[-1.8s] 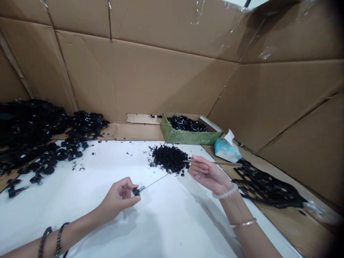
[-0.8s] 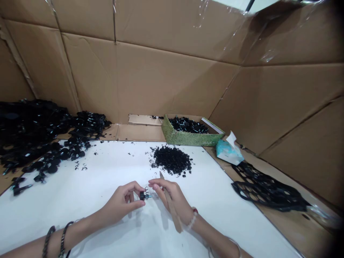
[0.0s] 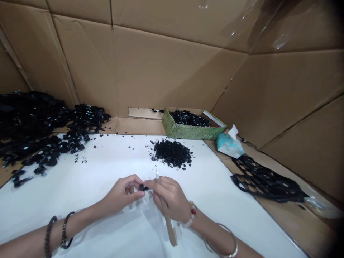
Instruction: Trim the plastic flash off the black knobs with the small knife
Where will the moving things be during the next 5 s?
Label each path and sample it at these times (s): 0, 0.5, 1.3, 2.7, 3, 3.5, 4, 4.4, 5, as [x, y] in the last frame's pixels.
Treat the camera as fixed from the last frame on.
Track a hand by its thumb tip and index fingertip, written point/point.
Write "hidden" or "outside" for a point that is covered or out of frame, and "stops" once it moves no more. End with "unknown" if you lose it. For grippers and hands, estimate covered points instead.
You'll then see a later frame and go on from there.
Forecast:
small knife with tan handle: [166, 211] [162, 209] [180, 200] [173, 214] [169, 220] [171, 200] [174, 193] [179, 185] [166, 202]
black knob with threaded stud: [142, 188] [143, 189] [140, 192] [146, 203] [145, 204] [143, 198] [141, 194] [140, 195] [144, 187]
left hand: [145, 191]/[143, 188] [146, 193]/[144, 187] [139, 194]/[138, 191] [144, 208]/[143, 202] [144, 209]/[143, 203] [141, 199]/[141, 197] [138, 195]/[140, 192] [140, 196]/[139, 192] [142, 183]/[140, 191]
right hand: [157, 190]/[143, 184] [146, 194]/[145, 190] [158, 192]/[160, 199] [149, 209]/[151, 201] [150, 207]/[152, 203] [152, 198]/[155, 205] [156, 192]/[160, 199] [158, 184]/[161, 191] [148, 190]/[148, 188]

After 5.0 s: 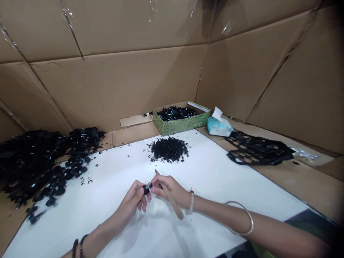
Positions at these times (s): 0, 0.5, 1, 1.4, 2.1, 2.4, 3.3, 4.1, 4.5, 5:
small knife with tan handle: [169, 196] [167, 202] [169, 201] [169, 195] [178, 213] [180, 157] [172, 188] [179, 167] [179, 169] [177, 172]
black knob with threaded stud: [147, 188] [147, 192] [147, 192] [146, 194] [149, 192] [144, 189] [155, 175] hidden hidden hidden
left hand: [144, 185]/[145, 193] [146, 189]/[146, 196] [146, 189]/[145, 194] [142, 194]/[146, 190] [144, 192]/[145, 190] [142, 191]/[143, 190] [151, 208]/[146, 185] [137, 189]/[140, 184] [98, 167]/[100, 162] [87, 169]/[86, 166]
right hand: [150, 190]/[152, 189] [149, 196]/[152, 194] [151, 196]/[155, 199] [151, 196]/[160, 204] [161, 194]/[164, 197] [175, 148]/[171, 143] [160, 173]/[163, 172] [170, 157]/[175, 165] [170, 163]/[172, 164] [169, 168]/[169, 168]

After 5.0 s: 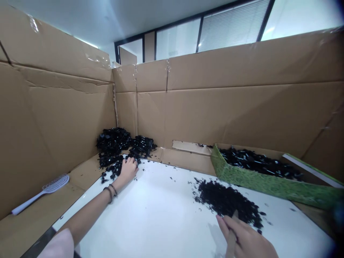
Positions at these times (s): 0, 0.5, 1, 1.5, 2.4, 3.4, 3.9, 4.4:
small knife with tan handle: [232, 238] [221, 251] outside outside outside outside outside outside
black knob with threaded stud: hidden [170, 200] [185, 233] [185, 233] [187, 246] [183, 226] [183, 230] [184, 231]
left hand: [138, 167]/[137, 165] [171, 203]/[172, 197] [182, 237]/[187, 231] [183, 237]/[189, 232] [181, 247]/[191, 248] [183, 227]/[182, 225] [184, 235]/[181, 226] [184, 236]/[181, 227]
right hand: [219, 222]/[220, 224] [211, 220]/[218, 237] [195, 237]/[193, 231] [192, 240]/[193, 240] [195, 243]/[196, 247] [216, 237]/[208, 243] [209, 242]/[205, 249] [206, 241]/[203, 248]

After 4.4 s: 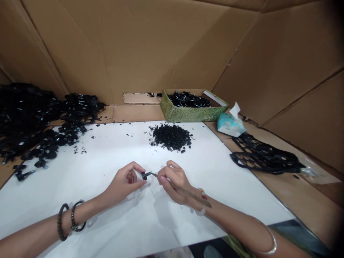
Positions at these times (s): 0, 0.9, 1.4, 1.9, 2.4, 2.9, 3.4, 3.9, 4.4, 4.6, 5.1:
small knife with tan handle: [182, 191] [181, 192] [181, 191] [179, 191] [177, 194] [173, 189] [173, 208] [172, 207] stops
left hand: [145, 180]/[143, 173] [146, 180]/[142, 174] [145, 180]/[142, 174] [145, 181]/[143, 175] [145, 181]/[141, 176] [138, 185]/[142, 182] [138, 184]/[142, 181] [138, 185]/[142, 181] [138, 183]/[142, 178] stops
right hand: [163, 176]/[162, 182] [162, 178]/[161, 185] [162, 177]/[160, 182] [160, 177]/[158, 182] [158, 179]/[157, 185] [159, 176]/[154, 176] [156, 187]/[153, 191] stops

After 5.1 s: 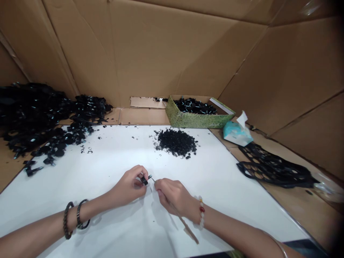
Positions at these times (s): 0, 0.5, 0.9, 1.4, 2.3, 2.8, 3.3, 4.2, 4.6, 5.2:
small knife with tan handle: [176, 213] [179, 211] [181, 210] [180, 210] [178, 210] [178, 201] [165, 188] [171, 184] [173, 183] [175, 184]
black knob with threaded stud: [145, 180] [144, 180] [147, 178] [147, 176] [147, 176] [148, 178] [148, 179] [147, 173] [149, 179] [145, 169]
left hand: [143, 188]/[147, 182] [143, 187]/[148, 183] [148, 181]/[148, 177] [147, 171]/[145, 172] [149, 176]/[143, 175] [149, 180]/[146, 179] [147, 181]/[149, 177] [147, 174]/[146, 171] [149, 182]/[148, 177] [144, 168]/[143, 167]
right hand: [161, 190]/[157, 193] [162, 189]/[159, 193] [163, 189]/[160, 194] [163, 188]/[159, 192] [161, 187]/[158, 190] [163, 182]/[158, 181] [157, 181]/[155, 180] [159, 175]/[159, 177] [161, 171]/[161, 174] [164, 172]/[164, 175]

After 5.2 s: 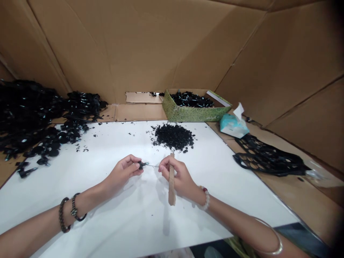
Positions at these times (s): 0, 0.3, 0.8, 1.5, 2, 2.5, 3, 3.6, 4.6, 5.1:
small knife with tan handle: [172, 178] [176, 176] [176, 167] [184, 177] [177, 158] [175, 163] [190, 158] [164, 204] [164, 203] [166, 201]
black knob with threaded stud: [142, 165] [143, 169] [142, 167] [141, 164] [138, 159] [138, 160] [139, 164] [141, 165] [141, 165] [142, 168]
left hand: [140, 164]/[139, 163] [142, 169]/[141, 167] [141, 166]/[140, 165] [139, 162]/[138, 163] [136, 158]/[136, 157] [140, 161]/[137, 158] [142, 166]/[138, 163] [141, 165]/[138, 164] [142, 167]/[138, 165] [144, 172]/[138, 169]
right hand: [160, 167]/[161, 169] [166, 161]/[166, 165] [173, 155]/[167, 147] [177, 162]/[171, 159] [174, 150]/[165, 162] [169, 151]/[157, 167] [184, 147]/[172, 147] [155, 186]/[147, 182] [154, 184]/[147, 180] [154, 183]/[148, 180]

